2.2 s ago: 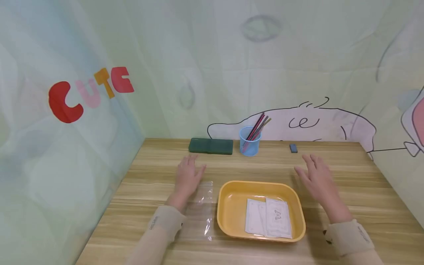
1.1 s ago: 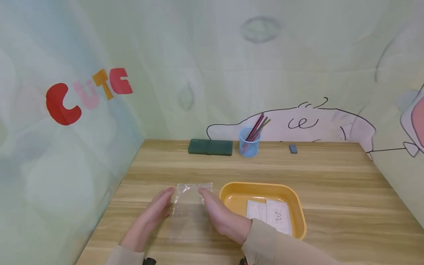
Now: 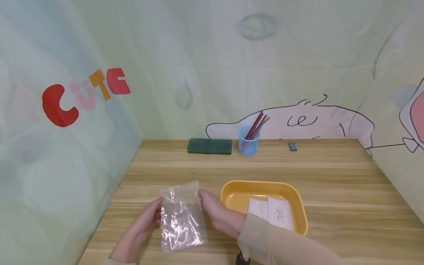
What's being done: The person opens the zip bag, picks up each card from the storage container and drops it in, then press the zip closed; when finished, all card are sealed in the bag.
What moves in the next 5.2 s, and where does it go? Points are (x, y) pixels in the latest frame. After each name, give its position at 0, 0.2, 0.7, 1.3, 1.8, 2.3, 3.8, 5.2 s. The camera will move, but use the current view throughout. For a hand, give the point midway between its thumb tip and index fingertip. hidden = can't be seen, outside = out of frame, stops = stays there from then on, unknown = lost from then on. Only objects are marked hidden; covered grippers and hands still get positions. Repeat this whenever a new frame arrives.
clear plastic zip bag: (182, 218) (180, 213) (195, 197) (224, 183) (226, 184) (234, 163) (240, 179) (217, 177)
left hand: (159, 199) (160, 194) (176, 176) (222, 164) (229, 168) (239, 171) (237, 181) (234, 187)
right hand: (191, 191) (190, 188) (212, 172) (243, 163) (248, 174) (249, 168) (242, 184) (238, 178)

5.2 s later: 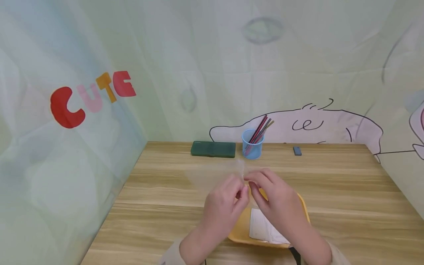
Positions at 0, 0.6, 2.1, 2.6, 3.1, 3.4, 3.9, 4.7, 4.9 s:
clear plastic zip bag: (219, 181) (228, 188) (212, 189) (200, 197) (198, 200) (198, 201) (198, 199) (203, 193) (202, 192)
white butterfly card: (280, 233) (280, 233) (280, 233) (280, 233) (278, 223) (271, 220) (272, 214) hidden hidden
left hand: (235, 191) (249, 200) (221, 189) (211, 195) (211, 199) (211, 199) (211, 197) (214, 193) (214, 192)
right hand: (240, 182) (237, 188) (258, 190) (273, 213) (270, 214) (267, 210) (270, 204) (264, 191) (257, 192)

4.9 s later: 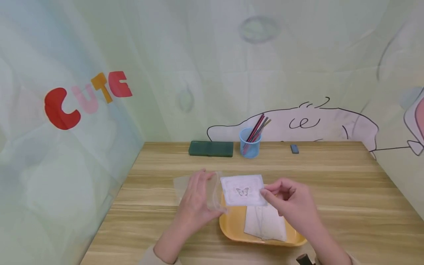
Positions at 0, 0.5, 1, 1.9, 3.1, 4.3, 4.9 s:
clear plastic zip bag: (200, 191) (201, 191) (207, 194) (205, 195) (189, 201) stops
white butterfly card: (242, 191) (237, 192) (223, 199) hidden hidden hidden hidden
white butterfly card: (274, 223) (274, 223) (274, 223) (274, 223) (274, 223) (263, 215) (254, 199)
left hand: (212, 191) (214, 191) (219, 194) (214, 194) (199, 197) stops
right hand: (255, 191) (247, 192) (230, 198) (229, 196) (264, 214) (269, 203) (268, 194)

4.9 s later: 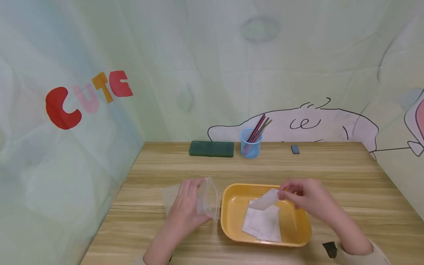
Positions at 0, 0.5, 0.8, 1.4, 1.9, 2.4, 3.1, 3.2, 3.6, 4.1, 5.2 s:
clear plastic zip bag: (191, 200) (192, 199) (195, 197) (196, 196) (202, 199) (206, 200) (208, 201) (203, 200) (194, 200) stops
white butterfly card: (265, 200) (259, 183) (254, 184) (238, 198) (225, 202) (221, 205) hidden hidden hidden hidden hidden
left hand: (202, 196) (202, 195) (204, 195) (208, 196) (215, 198) (218, 199) (219, 199) (215, 198) (205, 197) stops
right hand: (270, 194) (267, 187) (261, 189) (248, 195) (235, 199) (226, 201) (232, 199) (240, 196) (265, 197) (260, 210) (261, 202)

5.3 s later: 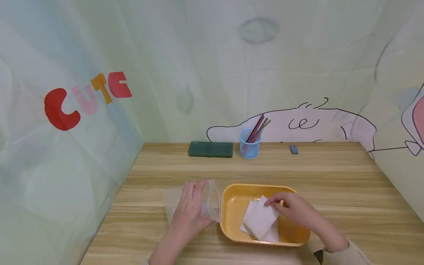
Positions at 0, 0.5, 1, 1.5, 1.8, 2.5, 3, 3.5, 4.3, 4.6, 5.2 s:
clear plastic zip bag: (193, 203) (193, 204) (194, 202) (194, 200) (196, 200) (201, 201) (204, 203) (204, 203) (195, 202) stops
white butterfly card: (261, 218) (264, 210) (264, 197) (254, 197) (246, 199) (231, 202) (224, 205) hidden hidden hidden hidden
white butterfly card: (271, 234) (271, 234) (271, 234) (271, 234) (271, 234) (271, 234) (271, 234) (271, 234) (271, 234) (271, 234) (270, 223)
left hand: (204, 199) (205, 198) (205, 198) (206, 197) (207, 197) (215, 200) (217, 200) (217, 199) (206, 198) stops
right hand: (260, 204) (261, 200) (264, 190) (257, 185) (249, 188) (232, 192) (219, 198) (225, 198) (259, 211) (259, 213) (260, 209)

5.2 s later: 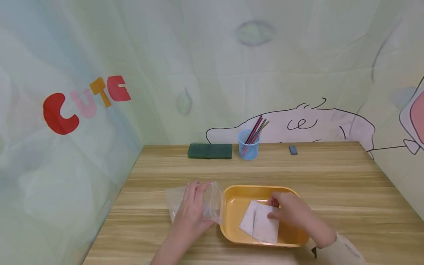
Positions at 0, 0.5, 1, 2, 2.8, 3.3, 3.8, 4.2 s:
clear plastic zip bag: (194, 204) (195, 204) (195, 203) (197, 202) (201, 203) (207, 207) (209, 207) (196, 205)
white butterfly card: (266, 224) (260, 216) (246, 209) hidden (230, 217) (222, 216) (218, 216) hidden
left hand: (205, 200) (206, 200) (207, 199) (208, 199) (214, 201) (218, 205) (221, 204) (208, 202)
right hand: (260, 210) (257, 208) (252, 198) (246, 195) (233, 201) (224, 211) (225, 214) (253, 203)

